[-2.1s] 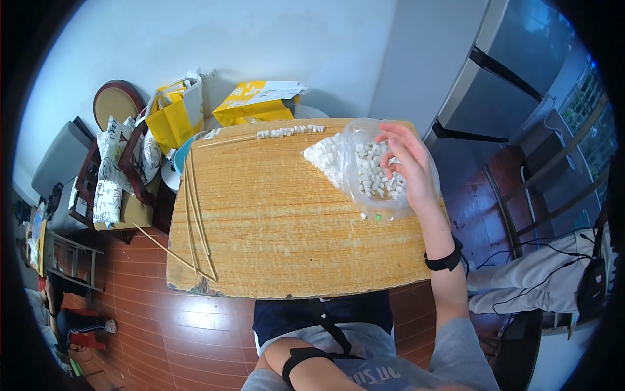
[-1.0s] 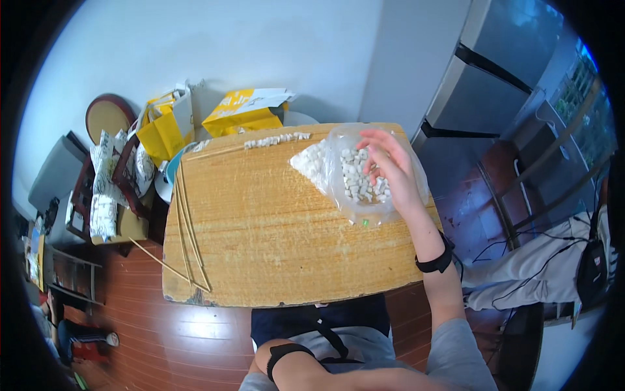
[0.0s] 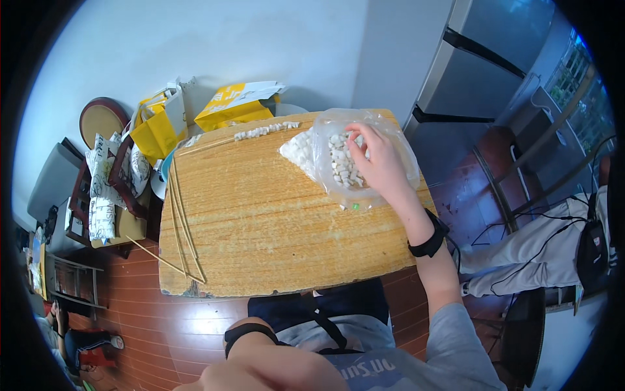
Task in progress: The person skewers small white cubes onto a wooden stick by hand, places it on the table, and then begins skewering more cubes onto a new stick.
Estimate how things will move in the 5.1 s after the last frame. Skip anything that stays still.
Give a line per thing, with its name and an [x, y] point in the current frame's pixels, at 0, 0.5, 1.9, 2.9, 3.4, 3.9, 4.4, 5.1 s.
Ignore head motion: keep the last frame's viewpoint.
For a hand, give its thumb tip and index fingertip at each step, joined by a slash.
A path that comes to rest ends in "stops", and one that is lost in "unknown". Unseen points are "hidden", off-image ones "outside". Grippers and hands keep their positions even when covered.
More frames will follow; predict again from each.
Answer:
long wooden skewer: [164, 262] [164, 262] [260, 210] [265, 221] [264, 222] [261, 225] stops
small white cube: hidden hidden [355, 131] [331, 157] [332, 160] [333, 168] [332, 170] [330, 175]
right hand: [352, 144]/[353, 133] [357, 150]/[350, 144] [353, 137]/[356, 130] [333, 164]/[330, 152] [332, 167]/[330, 156] [335, 173]/[333, 164] [333, 177]/[331, 166] [332, 181]/[331, 172]

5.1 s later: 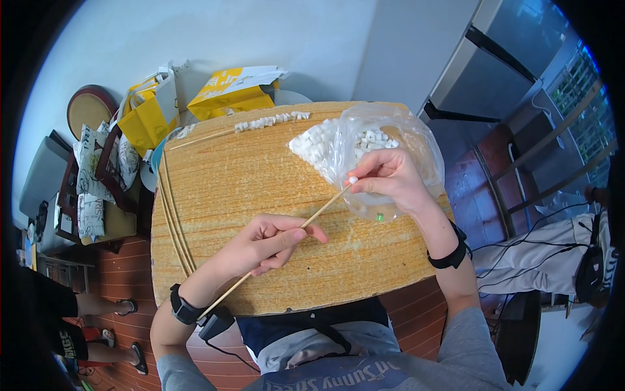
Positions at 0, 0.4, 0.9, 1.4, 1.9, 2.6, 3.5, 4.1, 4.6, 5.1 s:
long wooden skewer: [276, 250] [276, 251] [276, 254] [275, 255] [277, 256] [264, 224] [236, 215] stops
left hand: [305, 228]/[321, 241] [305, 230]/[324, 237] [305, 228]/[324, 239] [307, 233]/[324, 235] [304, 223]/[325, 238] [278, 193]/[304, 206] [316, 220]/[322, 202] outside [347, 355]/[347, 340] [330, 362]/[342, 349]
right hand: [354, 187]/[354, 177] [352, 189]/[351, 178] [353, 193]/[354, 182] [351, 193]/[350, 183] [338, 217]/[335, 209] [388, 136]/[393, 142] [342, 231]/[297, 235] outside [324, 357]/[295, 339] [303, 365]/[284, 341]

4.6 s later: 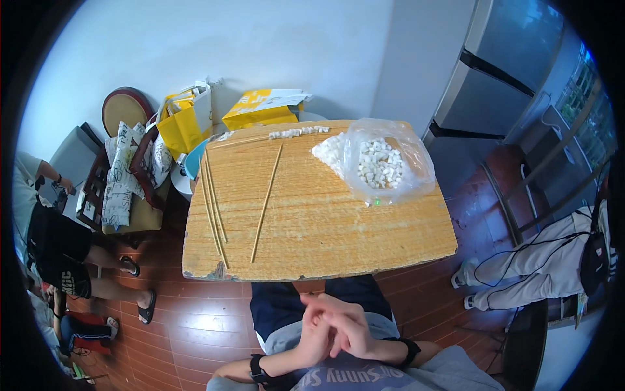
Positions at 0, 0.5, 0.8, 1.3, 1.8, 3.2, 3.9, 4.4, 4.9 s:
left hand: [349, 327]/[350, 313] [334, 343]/[346, 332] [335, 318]/[344, 315] [331, 312]/[342, 304] [321, 296]/[329, 299] [317, 293]/[317, 299] stops
right hand: [327, 317]/[304, 297] [308, 344]/[293, 317] [313, 335]/[305, 311] [310, 299]/[304, 302] [307, 309]/[302, 294] [314, 306]/[300, 295] stops

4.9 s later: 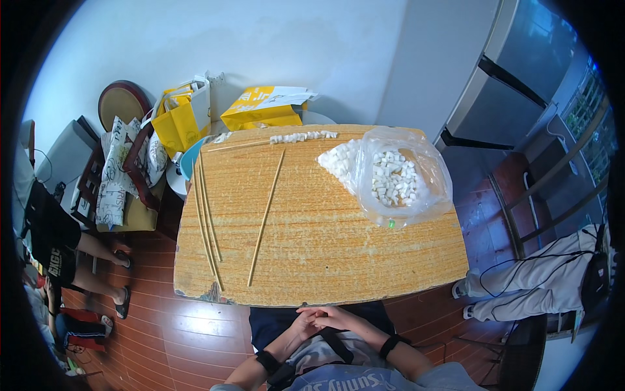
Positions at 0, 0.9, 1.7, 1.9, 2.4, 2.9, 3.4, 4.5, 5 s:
left hand: [318, 309]/[316, 312] [317, 308]/[317, 312] [316, 308]/[316, 312] [316, 308]/[317, 314] [316, 306]/[318, 311] [335, 343]/[341, 347] [344, 329]/[348, 334] [346, 355]/[345, 345] [236, 384]/[238, 383]
right hand: [317, 321]/[299, 310] [317, 321]/[299, 310] [317, 322]/[299, 310] [317, 322]/[299, 311] [315, 321]/[301, 310] [324, 358]/[299, 350] [326, 334]/[293, 337] [321, 352]/[288, 370] [398, 351]/[389, 341]

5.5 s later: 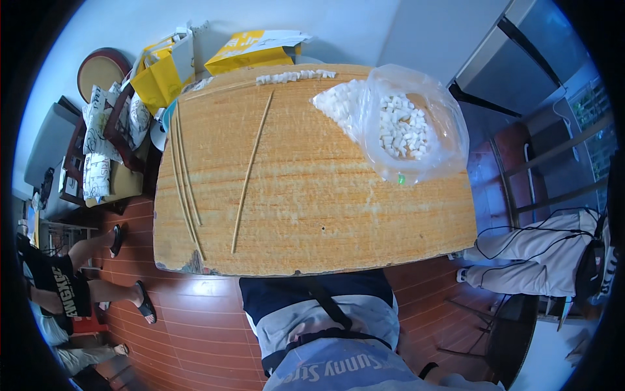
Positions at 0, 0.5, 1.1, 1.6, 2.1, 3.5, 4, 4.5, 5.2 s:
long wooden skewer: [249, 171] [249, 171] [249, 171] [249, 171] [249, 171] [249, 171] [258, 174] [279, 190] [310, 179]
small white cube: hidden hidden hidden hidden hidden hidden [406, 111] [421, 86] [400, 101]
left hand: [161, 305]/[168, 306] [124, 261]/[135, 266] [125, 262]/[136, 266] [136, 284]/[146, 285] [199, 331]/[205, 331] [254, 170]/[243, 159] [256, 183]/[245, 183] [261, 208]/[267, 196] [268, 210]/[277, 195]
right hand: [393, 324]/[391, 320] [394, 322]/[390, 320] [396, 322]/[391, 321] [395, 324]/[390, 323] [401, 312]/[395, 313] [402, 126]/[399, 119] [409, 116]/[412, 108] [425, 95]/[422, 82] [410, 104]/[392, 93]

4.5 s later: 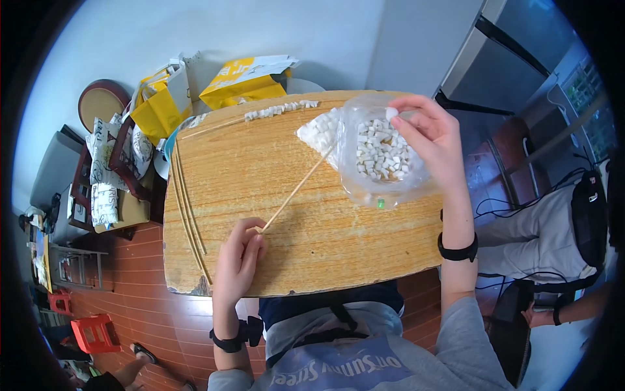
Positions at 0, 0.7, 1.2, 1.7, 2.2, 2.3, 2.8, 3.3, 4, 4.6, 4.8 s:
long wooden skewer: [273, 219] [300, 207] [295, 204] [292, 205] [292, 205] [292, 206] [293, 206] [291, 209] [290, 211] stops
small white cube: [392, 113] [374, 130] [372, 132] [369, 135] [369, 135] [369, 135] [368, 134] [367, 138] [362, 144] stops
right hand: [396, 122]/[393, 109] [382, 133]/[366, 123] [383, 137]/[367, 126] [378, 139]/[362, 128] [379, 139]/[363, 128] [379, 139]/[363, 128] [377, 140]/[365, 129] [369, 143]/[364, 134] [367, 149]/[365, 145] [365, 153]/[366, 149] [365, 154]/[364, 150]

